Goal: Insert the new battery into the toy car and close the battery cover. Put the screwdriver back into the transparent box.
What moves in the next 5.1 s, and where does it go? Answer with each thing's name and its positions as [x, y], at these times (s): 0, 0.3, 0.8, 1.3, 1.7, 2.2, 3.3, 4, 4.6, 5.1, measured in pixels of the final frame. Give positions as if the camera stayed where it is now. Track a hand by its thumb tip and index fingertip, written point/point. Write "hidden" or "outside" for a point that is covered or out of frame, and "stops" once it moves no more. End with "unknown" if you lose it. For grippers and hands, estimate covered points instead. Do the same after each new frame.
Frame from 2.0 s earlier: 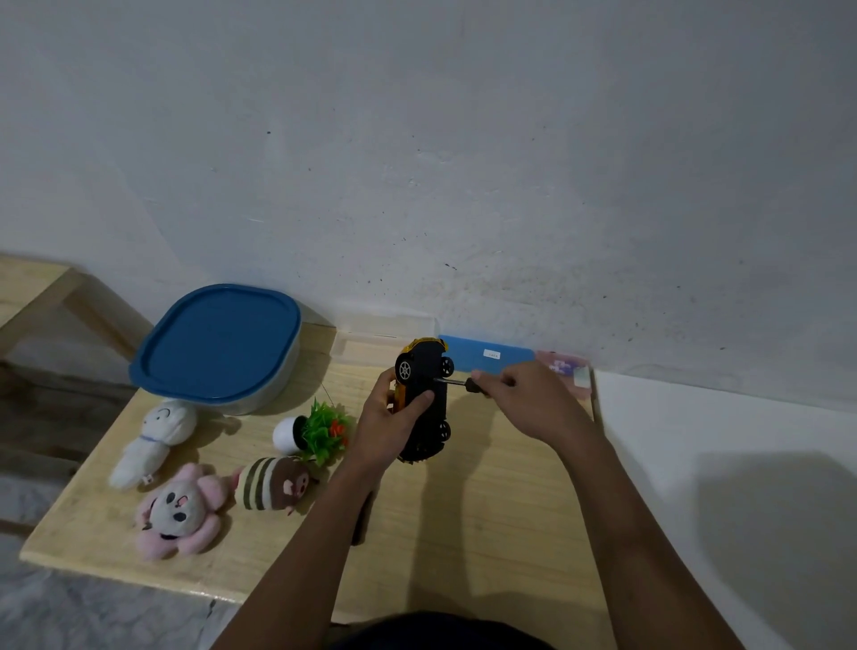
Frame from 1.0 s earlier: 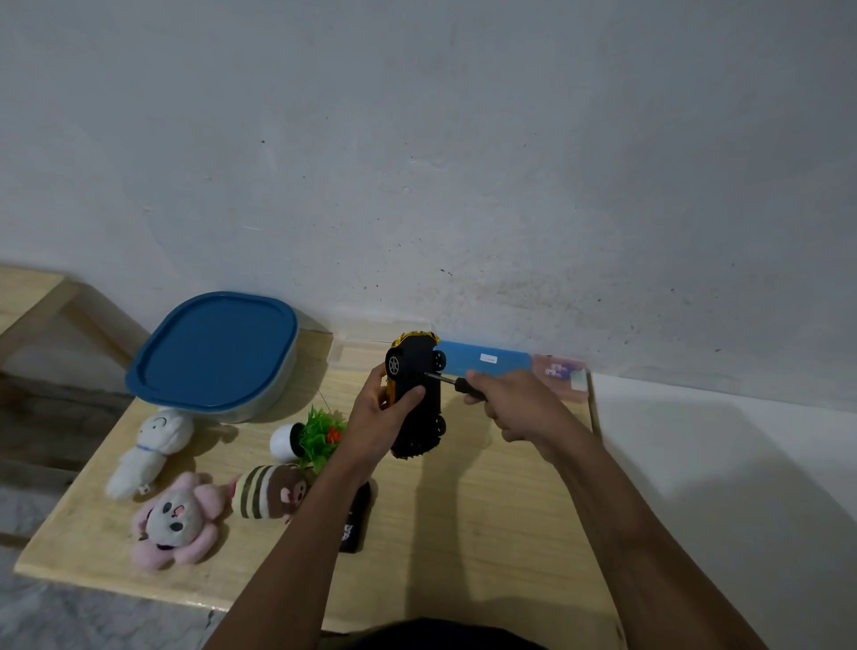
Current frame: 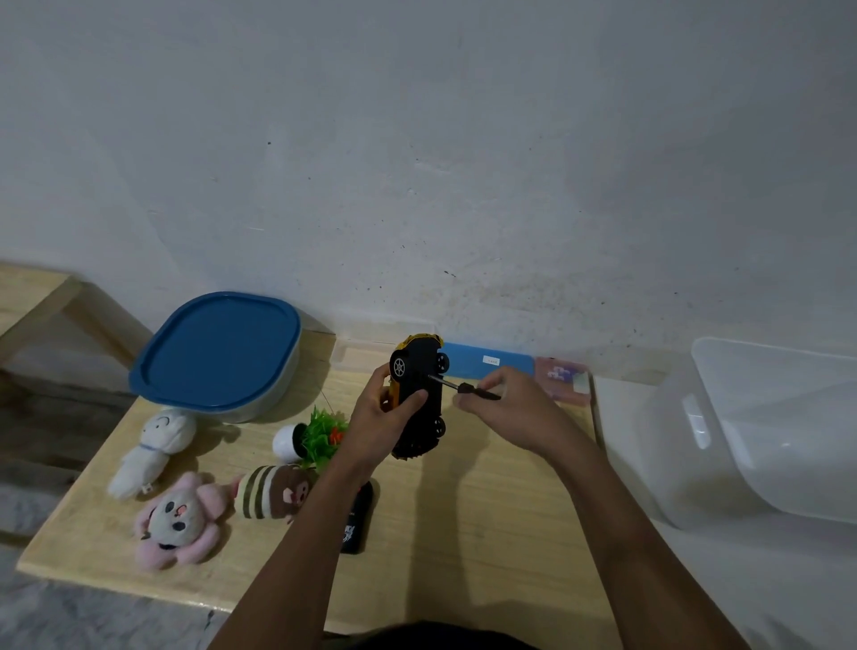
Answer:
yellow toy car: [416, 395] [417, 398] [422, 402] [422, 407] [433, 444] [465, 465] [472, 457] [451, 444] stops
black-handled screwdriver: [463, 387] [464, 389] [470, 392] [468, 404] [500, 394] [510, 392] [500, 392] [383, 361] [378, 353] hidden
left hand: [424, 389]/[413, 361] [423, 392]/[412, 364] [428, 395]/[417, 369] [430, 401]/[418, 375] [453, 442]/[427, 419] [479, 469]/[442, 435] [485, 447]/[443, 424] [338, 356]/[339, 365] [335, 356]/[343, 365] [344, 351]/[345, 363]
right hand: [458, 387]/[474, 393] [465, 373]/[479, 410] [466, 399]/[481, 395] [475, 392]/[477, 426] [510, 388]/[504, 420] [519, 385]/[512, 419] [508, 383]/[499, 415] [395, 359]/[394, 359] [390, 344]/[398, 324] [386, 369]/[391, 357]

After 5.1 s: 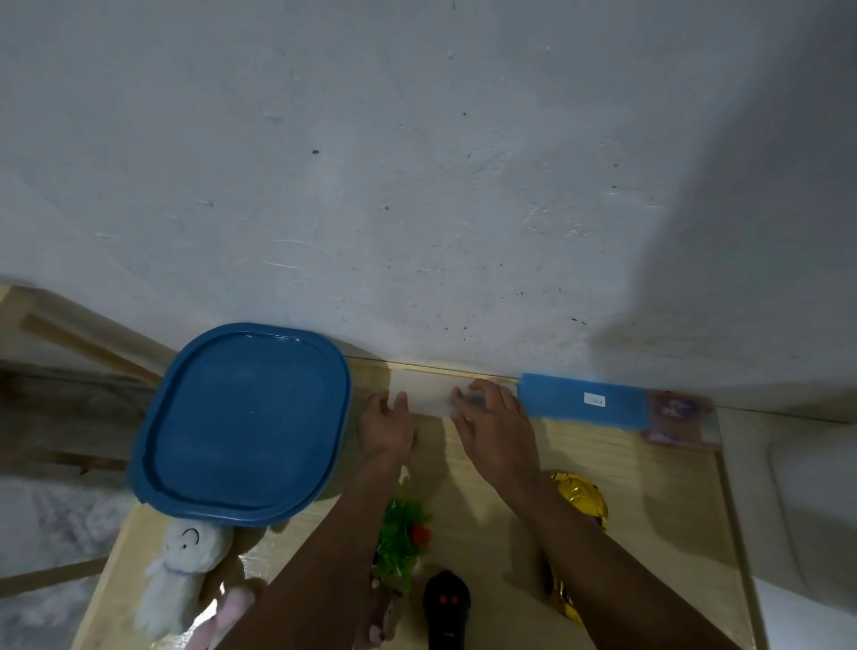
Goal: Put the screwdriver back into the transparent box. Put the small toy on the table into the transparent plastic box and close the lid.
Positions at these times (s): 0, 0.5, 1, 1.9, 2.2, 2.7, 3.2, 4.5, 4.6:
blue square container lid: [242, 422] [242, 422] [242, 422] [248, 422] [250, 422] [240, 424] [237, 381] [459, 460] [459, 460]
pink flower plush: [224, 618] [224, 618] [224, 618] [224, 618] [224, 618] [224, 618] [224, 618] [224, 618] outside
brown striped plush: [379, 617] [379, 617] [379, 617] [379, 617] [379, 617] [379, 617] [379, 617] [379, 617] [336, 614]
left hand: [402, 391]/[400, 398] [400, 378]/[398, 389] [329, 380]/[334, 371] [140, 466]/[133, 468] [148, 463]/[145, 466] [122, 474]/[141, 462] [140, 458]/[154, 465] outside/[209, 562] outside/[224, 563]
right hand: [459, 413]/[461, 392] [456, 401]/[458, 380] [434, 418]/[427, 399] [284, 528]/[283, 492] [278, 536]/[285, 500] [277, 528]/[257, 492] [286, 452]/[258, 423] outside/[301, 562] outside/[308, 557]

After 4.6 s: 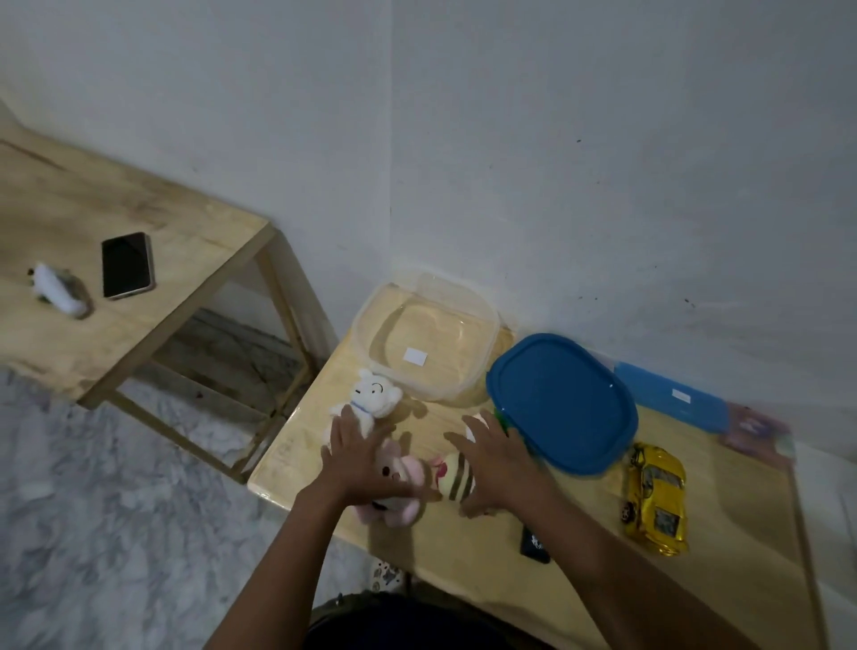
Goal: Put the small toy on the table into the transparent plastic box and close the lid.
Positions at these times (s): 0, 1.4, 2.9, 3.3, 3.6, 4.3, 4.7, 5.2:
white plush dog: [367, 405] [370, 411] [410, 318] [404, 325] stops
pink flower plush: [390, 487] [385, 483] [414, 377] stops
brown striped plush: [459, 477] [454, 463] [441, 322] [438, 333] stops
small artificial potted plant: [491, 425] hidden [444, 374] [453, 367] stops
black remote control: [536, 539] [536, 539] [536, 539] [536, 539] [536, 539] [552, 527] [596, 479] [532, 372]
left hand: [425, 490]/[389, 416] [393, 466]/[381, 454] [399, 313]/[403, 310] [357, 323]/[363, 314] [360, 334]/[360, 315] [360, 336]/[359, 324] [358, 333]/[355, 313] [360, 331]/[355, 315]
right hand: [461, 510]/[448, 429] [448, 498]/[452, 460] [421, 312]/[450, 300] [480, 313]/[489, 309] [533, 417]/[564, 420] [515, 499]/[525, 510] [557, 449]/[568, 461] [512, 349]/[528, 322]

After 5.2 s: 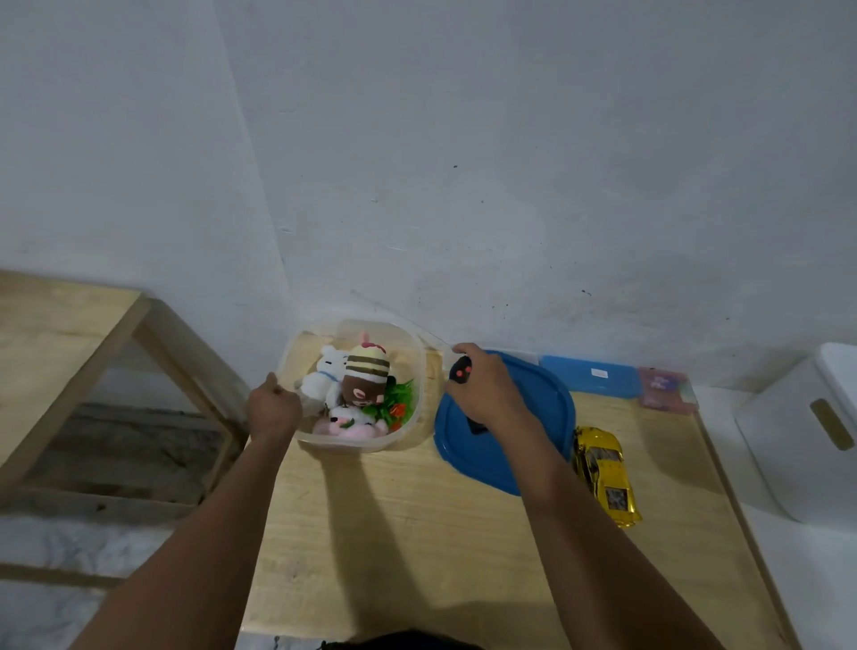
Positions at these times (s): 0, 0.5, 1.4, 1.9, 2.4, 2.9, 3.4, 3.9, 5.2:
blue square container lid: [506, 421] [506, 421] [506, 421] [506, 421] [506, 421] [506, 421] [506, 421] [506, 421] [506, 353]
brown striped plush: [366, 374] [366, 374] [366, 374] [362, 373] [379, 350] [372, 344] [374, 345] [388, 350] [388, 350]
black remote control: [467, 393] [395, 341] [380, 344] [358, 349] [358, 349] [358, 349] [358, 349] [358, 349] hidden
left hand: [278, 396]/[270, 378] [303, 327]/[294, 314] [314, 374]/[314, 351] [286, 360]/[276, 338] [287, 363]/[283, 367] [295, 369]/[293, 374] [305, 400]/[299, 398] [303, 382]/[298, 377] [289, 363]/[292, 355]
right hand: [443, 377]/[452, 345] [393, 350]/[391, 324] [369, 330]/[372, 342] [351, 358]/[364, 346] [368, 333]/[382, 320] [368, 349]/[359, 321] [375, 351]/[373, 329] [469, 383]/[492, 369] [563, 301]/[577, 287]

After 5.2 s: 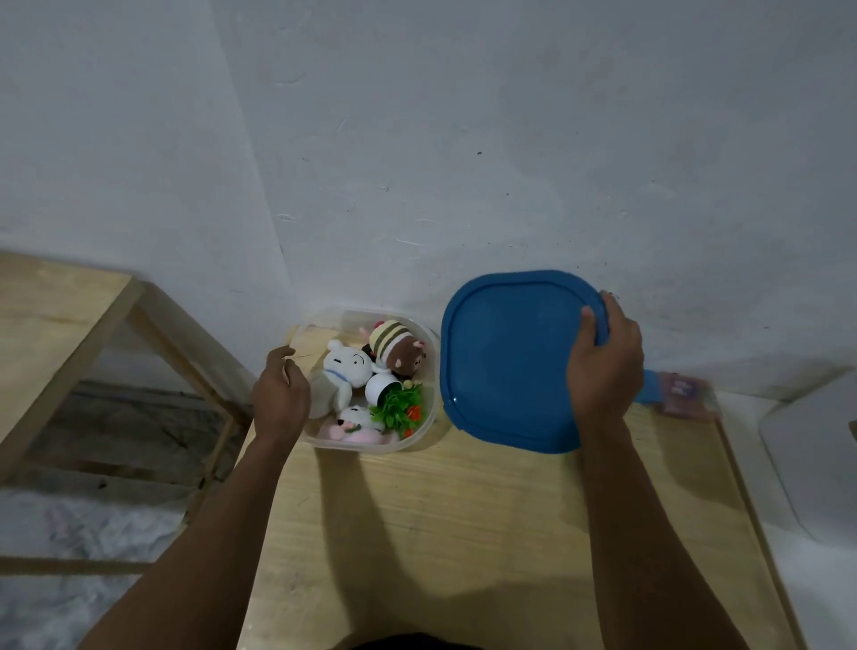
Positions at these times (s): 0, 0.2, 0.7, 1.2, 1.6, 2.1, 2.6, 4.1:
blue square container lid: [525, 360] [514, 341] [415, 342] [360, 371] [354, 370] [361, 380] stops
left hand: [288, 363]/[292, 353] [278, 358]/[282, 357] [279, 331]/[301, 342] [286, 377]/[295, 373] [282, 397]/[294, 384] [267, 373]/[262, 391] [291, 363]/[289, 354] [300, 359]/[297, 331]
right hand: [594, 309]/[610, 293] [580, 289]/[592, 269] [487, 278]/[483, 274] [428, 323]/[417, 332] [424, 331]/[410, 338] [429, 340]/[433, 338] [425, 340]/[426, 339] [423, 342]/[434, 318]

